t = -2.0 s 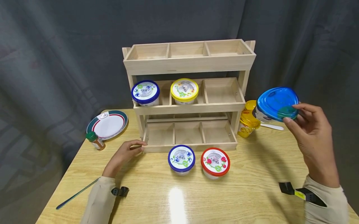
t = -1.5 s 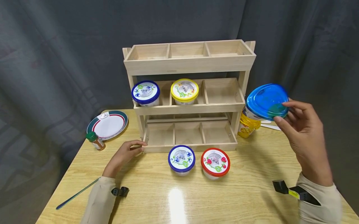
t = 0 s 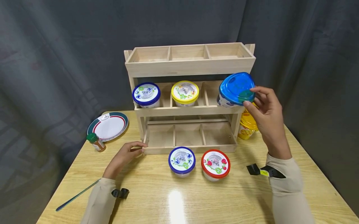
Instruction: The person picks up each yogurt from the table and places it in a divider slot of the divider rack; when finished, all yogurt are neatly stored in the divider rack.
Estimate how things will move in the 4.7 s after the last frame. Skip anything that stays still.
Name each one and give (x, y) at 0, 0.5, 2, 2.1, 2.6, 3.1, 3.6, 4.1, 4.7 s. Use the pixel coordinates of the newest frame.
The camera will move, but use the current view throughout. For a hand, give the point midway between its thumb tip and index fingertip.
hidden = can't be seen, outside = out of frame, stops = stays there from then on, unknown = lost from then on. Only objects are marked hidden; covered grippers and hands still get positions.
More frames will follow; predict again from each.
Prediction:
yogurt cup with blue domed lid: (236, 90) (235, 88) (227, 91) stops
right hand: (251, 94) (249, 90) (238, 91) (238, 91) (240, 87) (241, 89) (249, 92) (258, 96) (267, 101)

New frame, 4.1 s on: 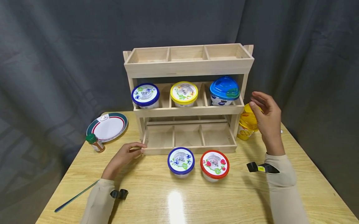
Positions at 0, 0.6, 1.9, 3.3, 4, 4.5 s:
right hand: (257, 97) (265, 102) (265, 119) (261, 122) (258, 124) (256, 125)

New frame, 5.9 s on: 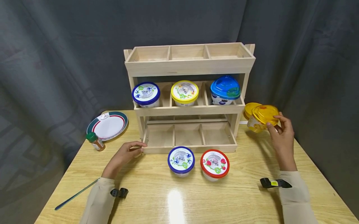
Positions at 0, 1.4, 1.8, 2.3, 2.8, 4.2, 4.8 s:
yogurt cup with yellow domed lid: (264, 119) (258, 112) (249, 116) (240, 119) (232, 123) (222, 130) (221, 131)
right hand: (276, 119) (274, 118) (266, 122) (256, 126) (245, 129) (233, 133) (232, 134)

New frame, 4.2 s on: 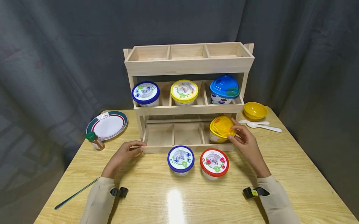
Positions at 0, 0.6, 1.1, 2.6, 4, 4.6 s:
right hand: (233, 132) (231, 133) (230, 132) (254, 129) (228, 161) (227, 166)

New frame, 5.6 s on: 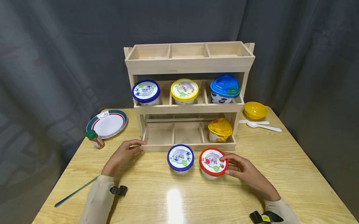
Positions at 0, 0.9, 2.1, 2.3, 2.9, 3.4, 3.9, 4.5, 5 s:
strawberry yogurt cup with red-rimmed lid: (214, 163) (217, 158) (223, 135) (221, 133) (210, 130) (201, 128) (195, 128) (191, 129) (191, 129)
right hand: (225, 167) (231, 162) (237, 141) (234, 139) (222, 134) (214, 133) (206, 133) (200, 133) (198, 133)

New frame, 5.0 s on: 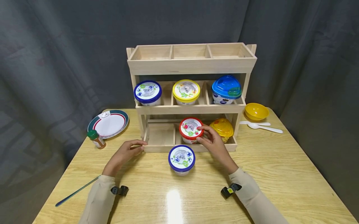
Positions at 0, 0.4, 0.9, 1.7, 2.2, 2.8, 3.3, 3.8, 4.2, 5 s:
left hand: (145, 147) (146, 148) (146, 147) (146, 146) (144, 143) (141, 143) (150, 150) (161, 158) (167, 160) (174, 164)
right hand: (200, 134) (199, 135) (198, 137) (206, 134) (222, 128) (242, 132) (238, 138) (236, 143) stops

